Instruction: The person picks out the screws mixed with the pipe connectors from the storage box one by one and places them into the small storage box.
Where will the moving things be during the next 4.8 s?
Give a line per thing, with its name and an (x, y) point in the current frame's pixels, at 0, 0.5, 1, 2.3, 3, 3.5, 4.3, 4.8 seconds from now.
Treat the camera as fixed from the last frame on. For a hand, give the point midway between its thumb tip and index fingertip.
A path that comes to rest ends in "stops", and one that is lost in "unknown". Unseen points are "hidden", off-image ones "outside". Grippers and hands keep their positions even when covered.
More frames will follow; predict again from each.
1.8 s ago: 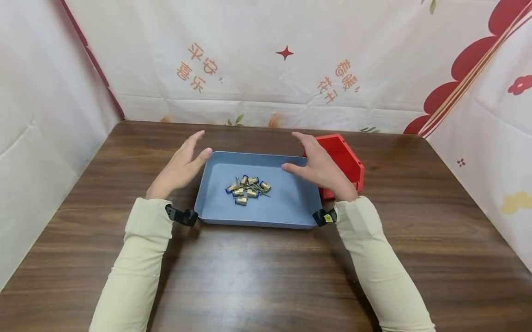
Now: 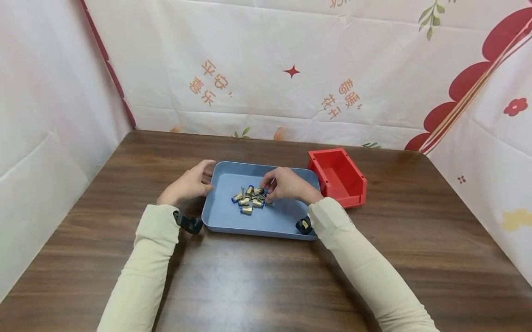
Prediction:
small metal screw: hidden hidden hidden (260, 192) (274, 183) (292, 179) (322, 171) (329, 171)
right hand: (271, 195) (270, 199) (269, 199) (269, 193) (283, 184) (301, 178) (332, 171) (340, 170)

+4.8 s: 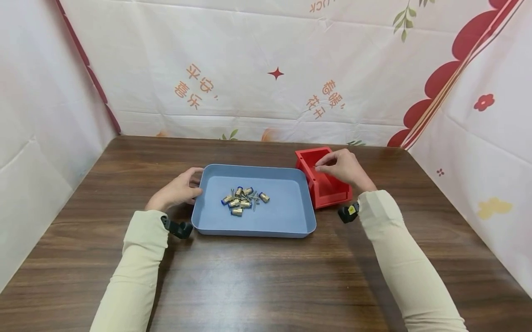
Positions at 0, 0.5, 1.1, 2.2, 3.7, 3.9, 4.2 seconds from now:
right hand: (326, 168) (324, 172) (324, 173) (316, 162) (271, 182) (269, 185) (264, 190)

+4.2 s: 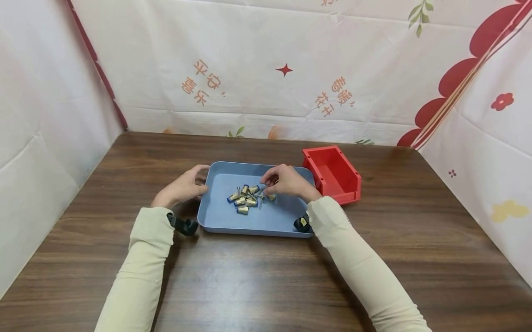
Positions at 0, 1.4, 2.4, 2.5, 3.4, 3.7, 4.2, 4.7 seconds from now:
small metal screw: hidden (259, 195) (261, 189) (262, 189) (271, 182) (276, 180) (289, 176) (297, 172)
right hand: (271, 189) (267, 196) (270, 189) (271, 189) (281, 184) (286, 182) (297, 177) (306, 173)

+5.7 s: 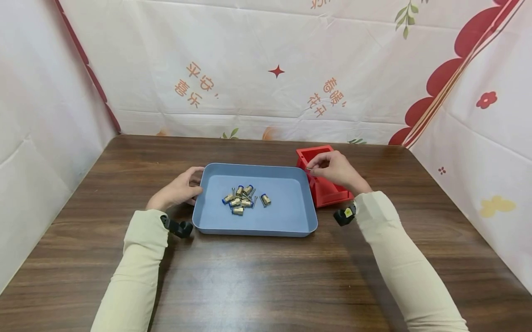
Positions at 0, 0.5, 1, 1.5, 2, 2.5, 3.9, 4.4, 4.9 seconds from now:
small metal screw: (309, 171) (317, 170) (319, 171) hidden hidden hidden (330, 183) stops
right hand: (319, 170) (327, 171) (328, 171) (327, 169) (312, 167) (294, 172) (264, 189) (260, 191) (260, 192)

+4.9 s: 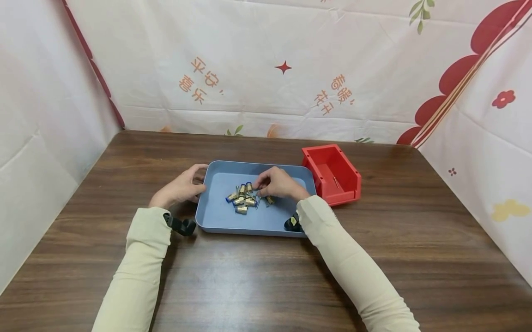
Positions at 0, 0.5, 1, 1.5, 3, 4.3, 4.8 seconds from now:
small metal screw: hidden (256, 193) (257, 190) (259, 185) (290, 171) (325, 167) (327, 169)
right hand: (265, 192) (266, 193) (266, 190) (270, 185) (300, 171) (336, 167) (337, 169)

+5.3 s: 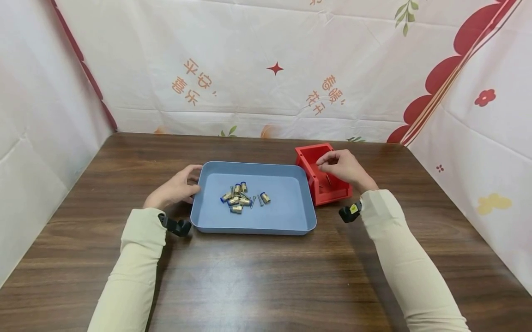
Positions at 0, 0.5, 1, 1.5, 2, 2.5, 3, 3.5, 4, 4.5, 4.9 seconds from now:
right hand: (328, 167) (319, 164) (303, 166) (285, 175) (272, 188) (265, 196) (264, 198) (263, 198) (263, 198) (266, 193) (267, 193)

